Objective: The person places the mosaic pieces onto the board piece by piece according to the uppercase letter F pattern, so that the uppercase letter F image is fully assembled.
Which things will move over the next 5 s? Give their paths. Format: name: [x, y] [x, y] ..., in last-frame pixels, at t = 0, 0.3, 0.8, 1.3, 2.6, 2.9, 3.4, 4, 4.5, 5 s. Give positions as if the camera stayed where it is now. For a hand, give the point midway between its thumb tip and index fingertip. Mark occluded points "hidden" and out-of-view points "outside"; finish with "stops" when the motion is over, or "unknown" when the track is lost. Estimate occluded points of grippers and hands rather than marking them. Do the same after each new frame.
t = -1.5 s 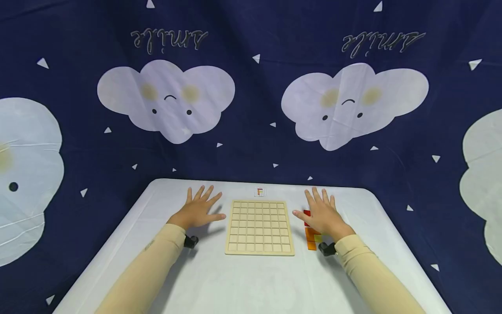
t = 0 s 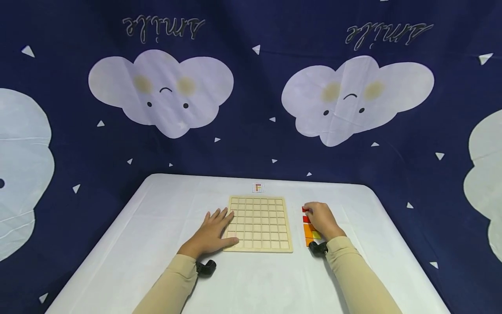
red square mosaic tile: [305, 209] [305, 209] [300, 207] [288, 205] [261, 207] [256, 207] [250, 207] stops
right hand: [306, 210] [306, 210] [301, 207] [289, 205] [261, 206] [256, 207] [249, 208] [248, 208] [250, 207] [266, 206]

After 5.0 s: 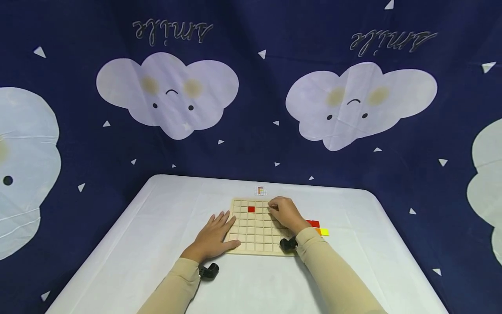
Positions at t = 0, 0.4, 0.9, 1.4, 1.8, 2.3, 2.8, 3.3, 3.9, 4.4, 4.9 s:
red square mosaic tile: [310, 222] [310, 222] [310, 222] [310, 222] [308, 222] [308, 222] [307, 220] [302, 218] [287, 215] [274, 212] [264, 209]
right hand: [268, 208] [281, 207] [302, 206] [313, 215] [310, 221] [308, 223] [307, 221] [302, 219] [287, 215] [273, 212] [263, 209]

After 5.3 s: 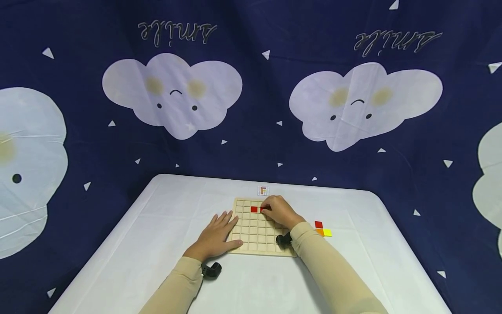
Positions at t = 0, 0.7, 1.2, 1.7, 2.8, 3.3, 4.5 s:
right hand: [261, 210] [260, 210] [260, 210] [261, 210] [303, 213] [318, 221] [320, 224]

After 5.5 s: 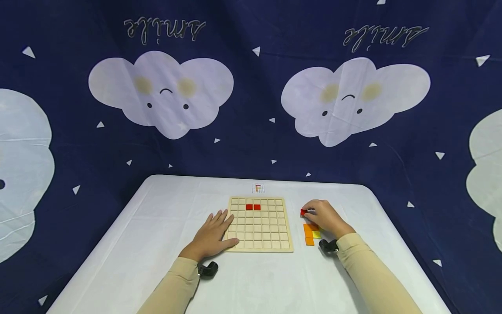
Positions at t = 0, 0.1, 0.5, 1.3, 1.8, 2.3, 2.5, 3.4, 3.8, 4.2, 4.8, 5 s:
red square mosaic tile: [304, 213] [301, 212] [290, 211] [271, 209] [266, 208] stops
right hand: [304, 213] [302, 212] [290, 211] [271, 208] [266, 207] [264, 207] [264, 207] [264, 207] [264, 207] [265, 207] [280, 205] [289, 206]

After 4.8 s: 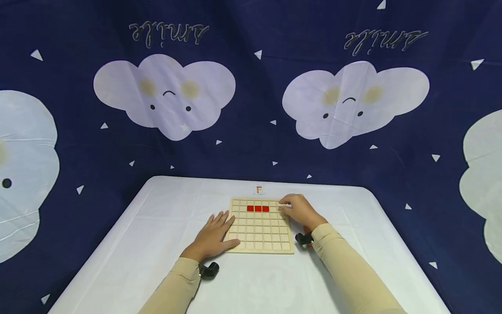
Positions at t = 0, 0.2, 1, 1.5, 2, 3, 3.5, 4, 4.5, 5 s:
orange square mosaic tile: hidden [308, 228] [308, 228] [308, 228] [308, 228] [307, 228] [307, 228] [305, 227] [297, 223] [283, 220]
right hand: [281, 206] [290, 208] [307, 226] [308, 226] [310, 228] [310, 228] [309, 228] [307, 228] [299, 223] [284, 220]

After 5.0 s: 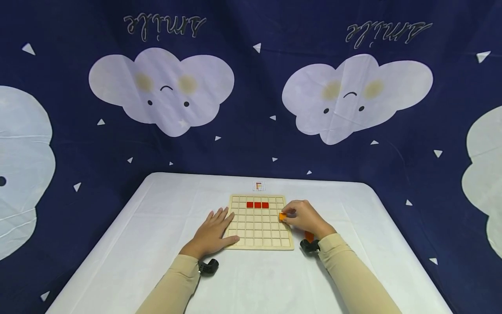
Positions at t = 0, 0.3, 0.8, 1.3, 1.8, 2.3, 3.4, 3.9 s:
orange square mosaic tile: [282, 217] [272, 215] [258, 213] [250, 211] stops
right hand: [283, 217] [273, 216] [258, 212] [251, 211] [250, 211] [250, 212] [298, 215] [313, 220]

